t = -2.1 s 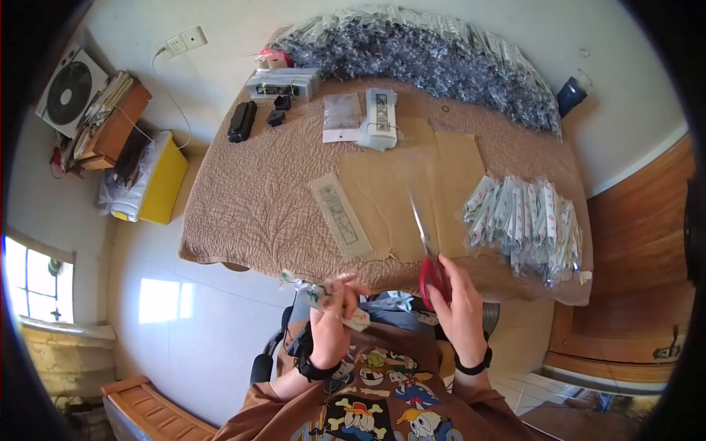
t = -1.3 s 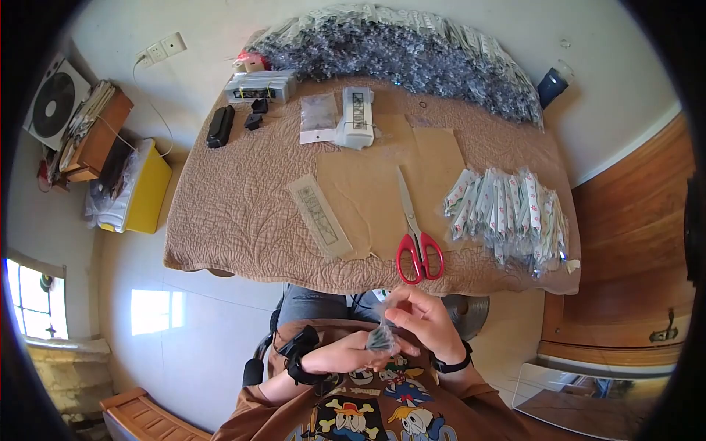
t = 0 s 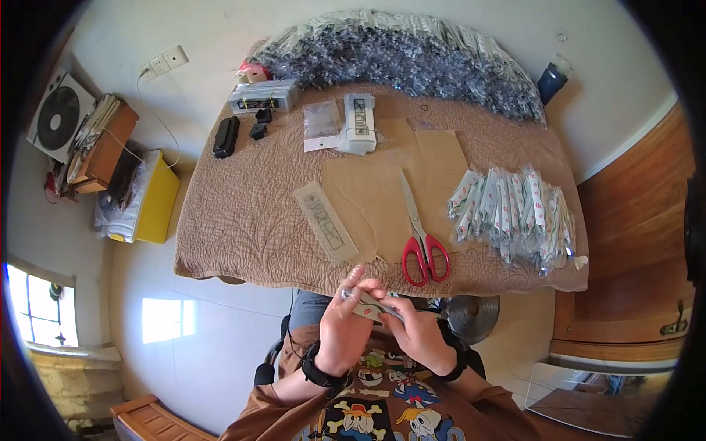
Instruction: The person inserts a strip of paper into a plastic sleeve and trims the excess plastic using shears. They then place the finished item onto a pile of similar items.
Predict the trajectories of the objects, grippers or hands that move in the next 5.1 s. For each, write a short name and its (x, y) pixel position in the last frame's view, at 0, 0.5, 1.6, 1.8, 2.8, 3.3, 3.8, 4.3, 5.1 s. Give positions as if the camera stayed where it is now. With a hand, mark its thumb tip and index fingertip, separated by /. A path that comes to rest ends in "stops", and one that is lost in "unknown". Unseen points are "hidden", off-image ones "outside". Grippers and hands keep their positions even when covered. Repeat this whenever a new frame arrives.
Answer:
white strip with green and red pattern: (372, 304) (410, 276) (385, 295) (390, 293) (397, 303) (381, 304) (377, 305) (377, 296) (537, 205)
clear plastic sleeve: (325, 222) (325, 222) (400, 336) (403, 326) (324, 272) (369, 290) (377, 306) (377, 296) (537, 209)
left hand: (352, 291)/(364, 269) (357, 273)/(352, 248) (404, 341)/(410, 319) (402, 330)/(410, 313) (338, 276)/(353, 273) (388, 311)/(399, 301) (395, 321)/(406, 309) (373, 292)/(393, 294) (372, 308)/(399, 303)
right hand: (386, 319)/(386, 302) (420, 300)/(420, 284) (415, 307)/(408, 293) (416, 309)/(411, 297) (413, 323)/(407, 308) (411, 312)/(398, 312) (417, 314)/(407, 311) (402, 324)/(399, 318) (552, 264)/(547, 244)

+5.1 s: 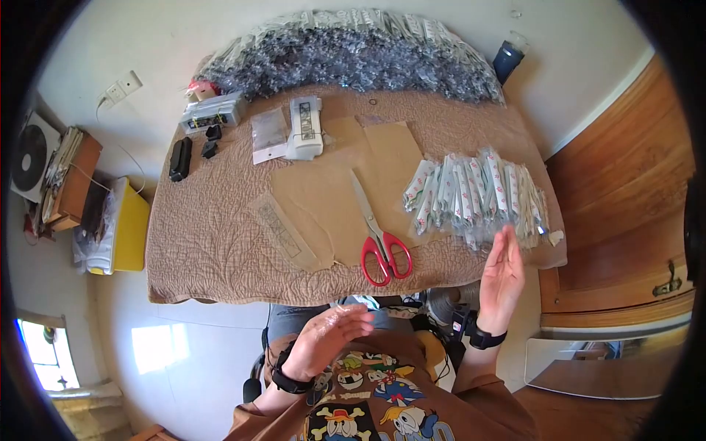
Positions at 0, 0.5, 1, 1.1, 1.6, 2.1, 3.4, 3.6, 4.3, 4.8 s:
white strip with green and red pattern: (366, 302) (363, 302) (330, 336) (315, 345) (296, 326) (287, 328) (326, 314) (293, 322) (304, 322) (320, 307)
left hand: (331, 316)/(361, 307) (362, 364)/(375, 362) (306, 310)/(344, 312) (256, 311)/(297, 308) (232, 314)/(254, 289) (221, 297)/(238, 275) (334, 304)/(359, 295) (234, 287)/(269, 270) (267, 287)/(294, 271) (327, 311)/(332, 276)
right hand: (522, 246)/(515, 226) (381, 314)/(381, 306) (353, 355)/(351, 353) (366, 358)/(363, 362) (425, 315)/(422, 302) (401, 350)/(397, 349) (357, 333)/(346, 334) (396, 349)/(389, 351) (379, 343)/(368, 341) (352, 322)/(341, 335)

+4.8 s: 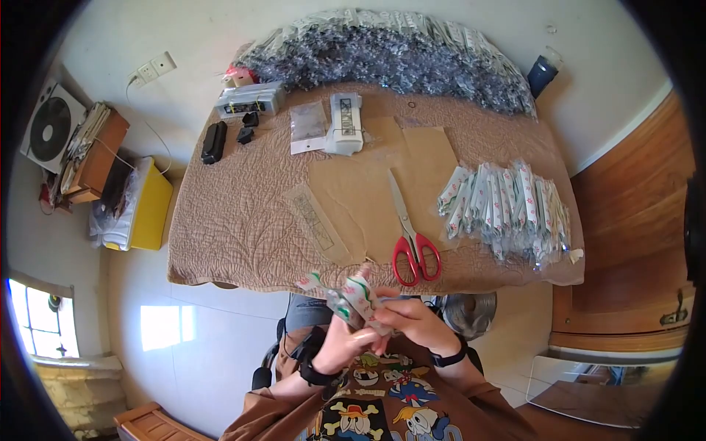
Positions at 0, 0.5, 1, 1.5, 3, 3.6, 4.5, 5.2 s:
white strip with green and red pattern: (353, 301) (321, 320) (251, 357) (239, 312) (336, 311) (376, 321) (365, 323) (384, 349)
left hand: (360, 305)/(365, 271) (276, 288)/(279, 282) (95, 304)/(94, 301) (212, 304)/(234, 278) (355, 305)/(368, 297) (396, 341)/(392, 358) (378, 314)/(396, 332) (398, 362)/(402, 364)
right hand: (381, 318)/(368, 330) (423, 366)/(388, 344) (443, 347)/(410, 303) (418, 257)/(418, 232) (392, 298)/(391, 270) (389, 325)/(384, 299) (403, 319)/(403, 307) (400, 337)/(386, 336)

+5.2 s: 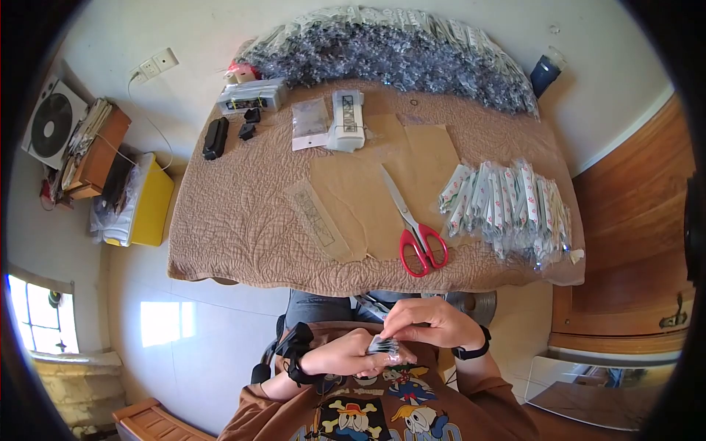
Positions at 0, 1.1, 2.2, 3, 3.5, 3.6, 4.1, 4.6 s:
white strip with green and red pattern: (384, 346) (354, 324) (405, 272) (401, 265) (390, 283) (379, 293) (393, 298) (400, 290)
clear plastic sleeve: (317, 218) (317, 218) (316, 214) (389, 312) (394, 327) (389, 325) (330, 259) (325, 259)
left hand: (397, 360)/(402, 361) (358, 302)/(385, 294) (330, 250)/(329, 231) (384, 318)/(395, 304) (397, 320)/(408, 305) (401, 332)/(413, 322) (326, 257)/(338, 243) (332, 262)/(343, 245)
right hand: (400, 335)/(386, 333) (397, 315)/(390, 307) (414, 294)/(408, 282) (412, 286)/(403, 272) (414, 298)/(406, 285) (408, 307)/(401, 296) (410, 313)/(397, 306) (416, 306)/(403, 302)

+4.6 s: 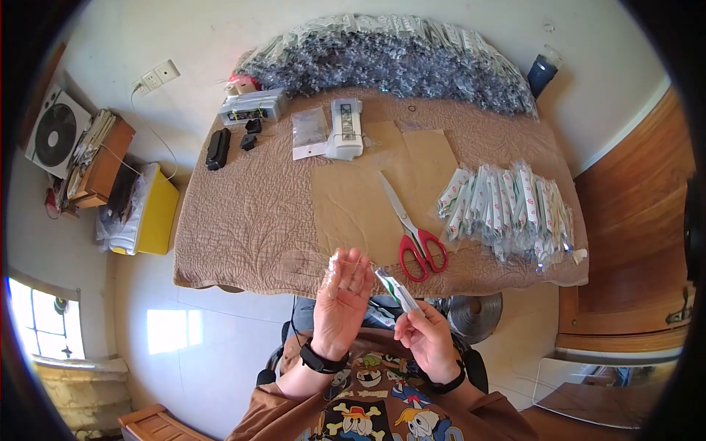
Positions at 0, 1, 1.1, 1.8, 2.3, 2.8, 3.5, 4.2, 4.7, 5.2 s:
white strip with green and red pattern: (399, 294) (378, 301) (383, 295) (395, 279) (490, 224) (544, 207) (521, 201) (536, 185) (552, 85) hidden
clear plastic sleeve: (325, 266) (376, 301) (380, 295) (395, 279) (490, 224) (544, 213) (521, 207) (536, 190) (553, 90) hidden
bunch of sleeved patterned strips: (506, 211) (506, 211) (506, 211) (506, 211) (506, 211) (506, 211) (505, 213) (507, 205) (534, 107) (513, 69)
left hand: (331, 269)/(342, 251) (389, 300)/(401, 288) (407, 303)/(419, 297) (386, 282)/(403, 277) (494, 241)/(477, 205) (487, 186)/(458, 162) (522, 192)/(475, 169) (531, 195)/(496, 165) (554, 86)/(520, 65) (527, 43)/(497, 24)
right hand: (415, 311)/(403, 306) (414, 310)/(407, 310) (415, 306)/(407, 308) (434, 306)/(430, 299) (528, 279)/(518, 265) (551, 282)/(544, 258) (568, 199)/(553, 196) (551, 195)/(543, 176) (570, 91)/(556, 86) (536, 60)/(527, 63)

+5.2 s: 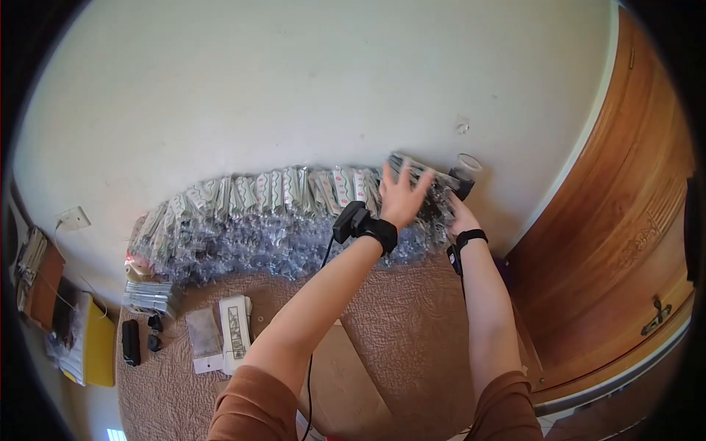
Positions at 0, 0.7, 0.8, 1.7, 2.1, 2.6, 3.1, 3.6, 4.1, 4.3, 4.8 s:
left hand: (434, 182)/(396, 159) (434, 220)/(427, 182) (437, 232)/(439, 191) (418, 264)/(426, 233) (369, 406)/(382, 379) outside unknown
right hand: (447, 186)/(437, 188) (460, 206)/(465, 212) (459, 199)/(466, 208) (446, 187)/(445, 180) (469, 220)/(476, 225) (471, 224)/(481, 232) outside outside (351, 438)/(354, 422) outside outside

